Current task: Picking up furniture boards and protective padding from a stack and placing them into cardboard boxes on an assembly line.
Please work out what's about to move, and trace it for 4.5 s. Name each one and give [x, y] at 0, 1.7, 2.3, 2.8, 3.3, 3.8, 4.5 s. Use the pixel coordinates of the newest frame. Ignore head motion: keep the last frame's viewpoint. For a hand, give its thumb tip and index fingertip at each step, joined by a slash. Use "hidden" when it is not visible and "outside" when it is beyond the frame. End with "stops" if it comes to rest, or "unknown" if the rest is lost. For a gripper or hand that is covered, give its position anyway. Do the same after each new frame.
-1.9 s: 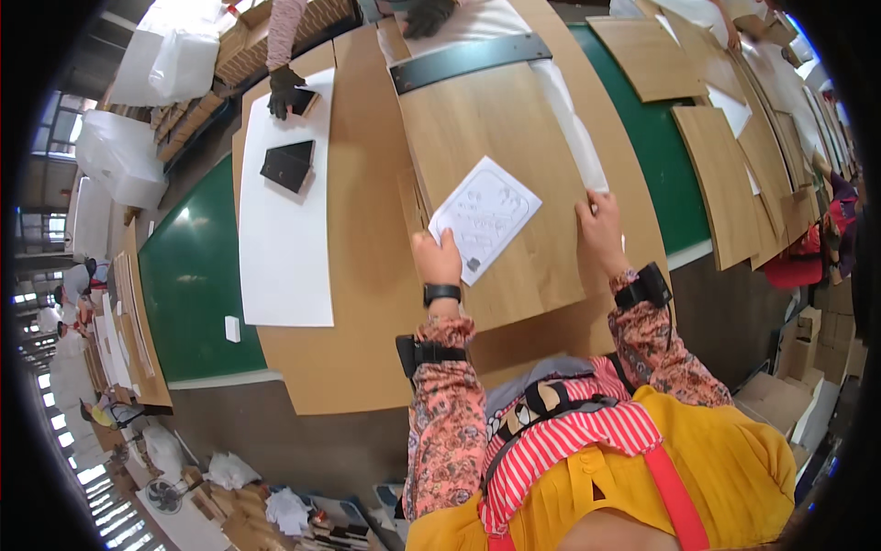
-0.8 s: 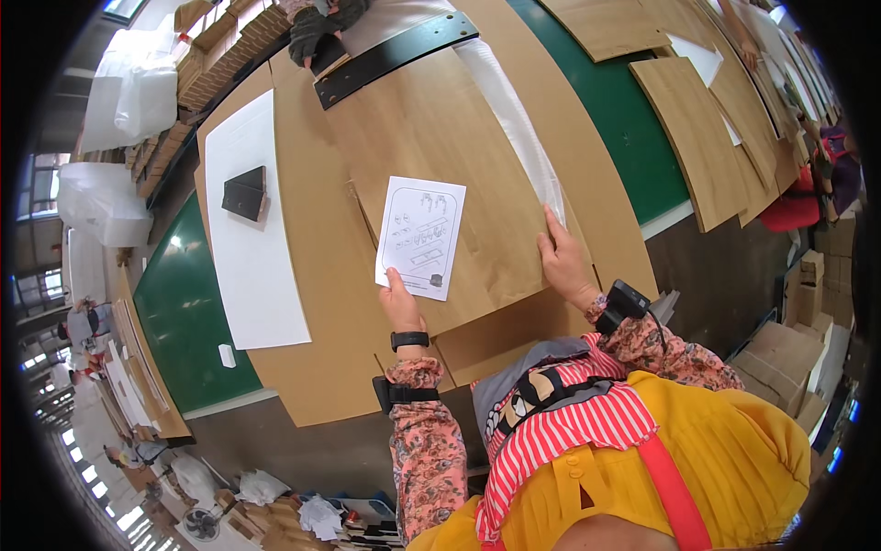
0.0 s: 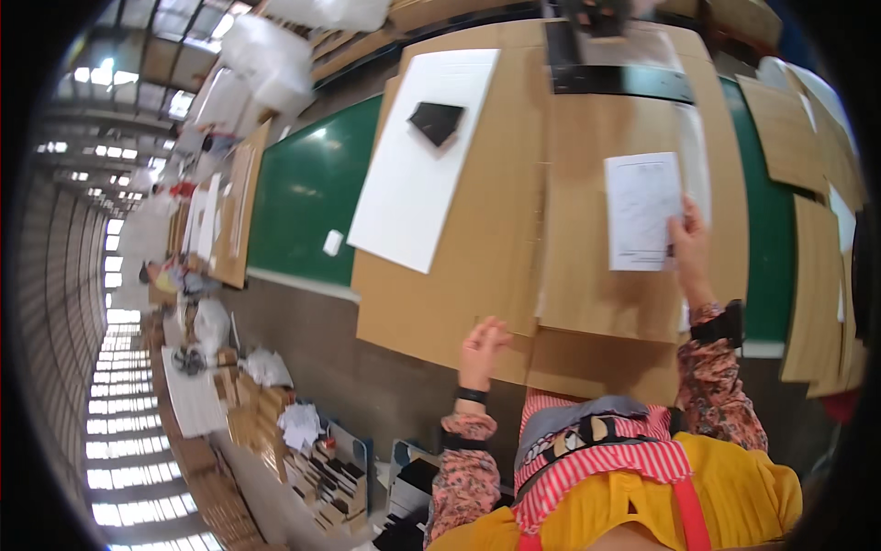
printed instruction sheet: [643, 211] [546, 190] stops
small white foam block: [333, 242] [428, 267] [422, 289] [429, 312] [457, 311] [485, 186] [611, 107]
long narrow cardboard box: hidden [469, 210] [469, 216] [482, 228] [613, 205] [620, 210] [622, 202]
left hand: [490, 329]/[493, 320] [433, 274]/[441, 271] [420, 289]/[433, 289] [415, 311]/[430, 304] [446, 311]/[458, 304] [480, 190]/[465, 178] [606, 118]/[587, 105]
right hand: [668, 224]/[675, 200] [454, 268]/[462, 237] [460, 255]/[479, 223] [477, 282]/[499, 222] [610, 226]/[639, 197] [608, 248]/[645, 221] [604, 253]/[637, 227]

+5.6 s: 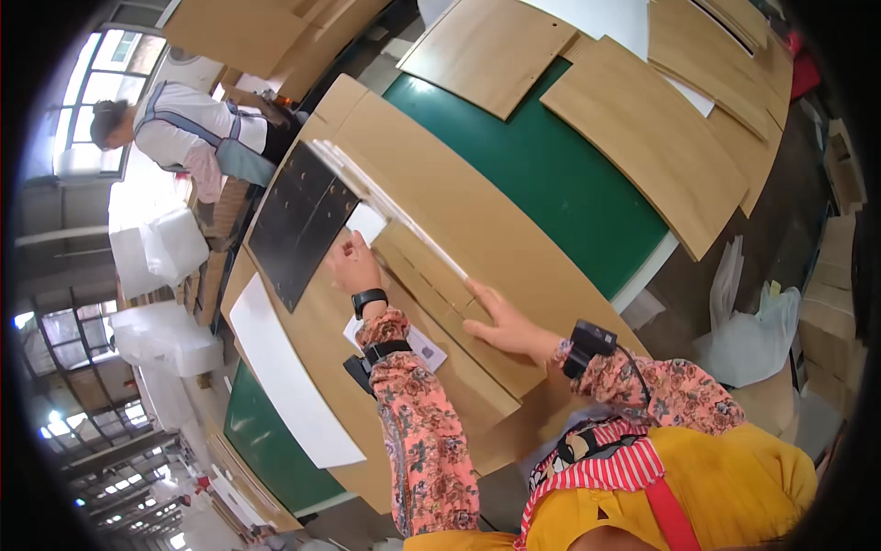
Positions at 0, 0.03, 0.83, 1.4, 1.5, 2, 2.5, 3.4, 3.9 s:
left hand: [358, 234]/[354, 249] [353, 243]/[349, 256] [435, 428]/[444, 400] [485, 480]/[498, 459] [506, 505]/[515, 490] [491, 531]/[493, 524] [506, 542]/[511, 539] outside outside
right hand: [473, 327]/[470, 286] [471, 326]/[468, 285] [466, 315]/[472, 272] [496, 279]/[497, 246] [502, 297]/[496, 272] [420, 518]/[420, 515] [394, 540]/[396, 537] [375, 544]/[375, 544] outside

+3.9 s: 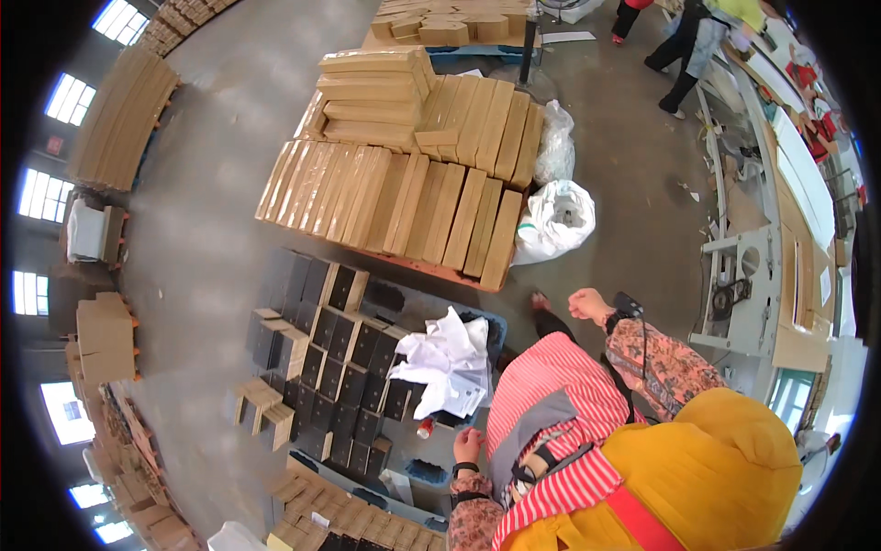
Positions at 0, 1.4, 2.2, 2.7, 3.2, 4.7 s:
long narrow cardboard box: hidden [463, 421] [499, 499] [471, 503] [482, 510] [475, 518]
printed instruction sheet: hidden hidden [456, 374] [455, 488] [484, 493] [459, 497]
short black boards: hidden hidden [400, 378] [400, 378] [373, 407] [419, 435]
left hand: [474, 429]/[474, 427] [469, 433]/[484, 423] [498, 523]/[502, 492] [470, 522]/[480, 494] [483, 527]/[481, 506] [477, 533]/[479, 508]
right hand: [570, 300]/[570, 302] [477, 409]/[475, 403] [467, 384]/[470, 376] [455, 482]/[464, 476] [375, 405]/[381, 404] [416, 477]/[399, 453]

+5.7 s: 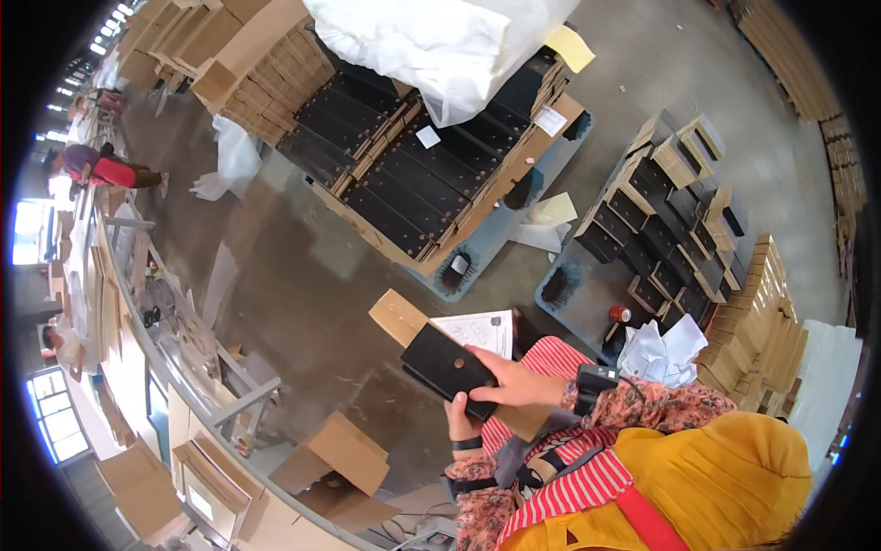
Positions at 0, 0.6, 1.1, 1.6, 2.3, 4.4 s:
long narrow cardboard box: [413, 324] [431, 349] [437, 334] [410, 301] [333, 282] [134, 355]
printed instruction sheet: [476, 335] [447, 324] [454, 308] [434, 279] [398, 259] [154, 323]
short black boards: [449, 369] [437, 394] [447, 377] [424, 330] hidden hidden
long black board: [434, 172] [434, 172] [420, 180] [473, 198] [382, 337] [166, 366]
left hand: [459, 394]/[464, 373] [436, 385]/[442, 364] [441, 370]/[449, 355] [424, 345]/[428, 326] [359, 381]/[375, 312] [166, 397]/[173, 365]
right hand: [476, 395]/[470, 346] [471, 201]/[471, 204] [458, 195]/[462, 195] [543, 215]/[545, 202] [523, 338]/[506, 316] [344, 20]/[344, 11]

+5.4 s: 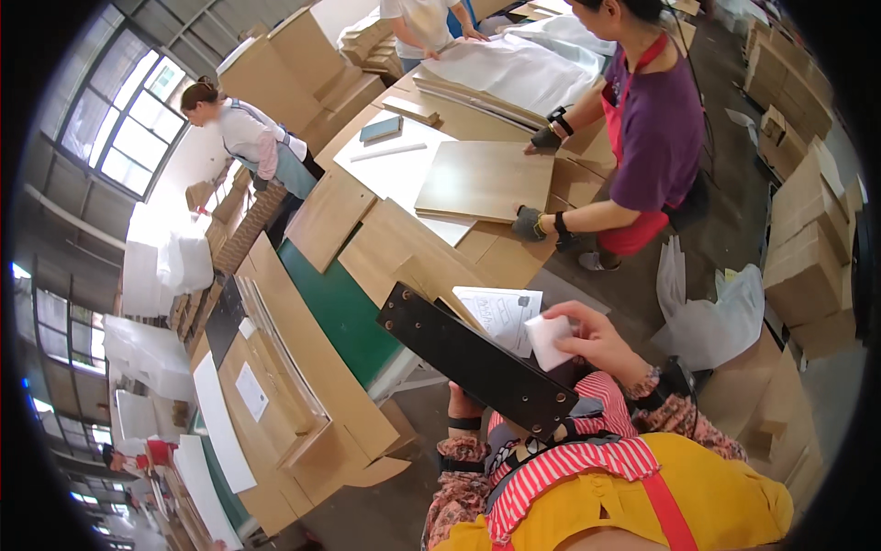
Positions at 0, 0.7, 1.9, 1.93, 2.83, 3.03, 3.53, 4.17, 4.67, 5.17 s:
long narrow cardboard box: [443, 300] [498, 335] [452, 290] [455, 288] [460, 279] [454, 262] [463, 221] [455, 218] [462, 218] [462, 218]
printed instruction sheet: [498, 317] [475, 263] [454, 270] [456, 268] [463, 259] [471, 243] [477, 193] stops
short black boards: hidden [448, 318] hidden hidden [412, 141] stops
long black board: [476, 360] [454, 279] [422, 133] [421, 134] [398, 126] stops
small white foam block: [549, 340] [469, 253] [430, 116] [429, 116] [422, 133] [480, 187] [532, 183] [492, 197] [480, 193] [480, 193]
left hand: [448, 384]/[474, 355] [435, 318]/[452, 302] [449, 304]/[463, 296] [451, 303]/[465, 295] [461, 293]/[476, 282] [456, 274]/[473, 266] [458, 222]/[464, 222] [456, 226]/[450, 235] [430, 365]/[416, 390] [424, 366]/[429, 375]
right hand: [559, 346]/[545, 312] [472, 290]/[476, 277] [429, 138]/[437, 125] [426, 140]/[433, 125] [435, 142]/[421, 127] [490, 197]/[479, 180] [538, 190]/[535, 174] [496, 195]/[496, 186] [539, 210]/[536, 210] [609, 254]/[608, 255]

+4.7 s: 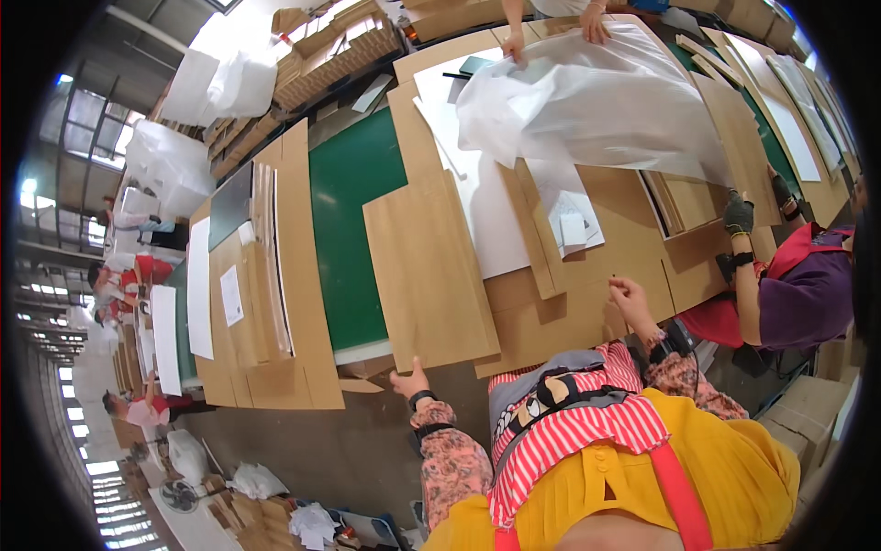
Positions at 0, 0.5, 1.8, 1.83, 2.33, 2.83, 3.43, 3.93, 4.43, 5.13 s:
translucent white padding sheet: [592, 107] [592, 107] [592, 107] [592, 107] [592, 107] [592, 107] [544, 122] [596, 101] [654, 107] [654, 107]
left hand: [417, 355]/[393, 368] [413, 347]/[414, 352] [435, 353]/[433, 359] [429, 352]/[425, 360] [399, 330]/[390, 337] [428, 363]/[441, 365] [471, 397]/[473, 403] [515, 396]/[514, 398] [511, 397]/[512, 403] [402, 330]/[394, 335]
right hand: [616, 287]/[614, 281] [641, 363]/[640, 360] [628, 428]/[625, 429] [627, 434]/[625, 435] [631, 383]/[632, 382] [508, 240]/[503, 227] [512, 188]/[505, 181] [662, 87]/[658, 99] [752, 180]/[748, 183] [480, 296]/[486, 289]

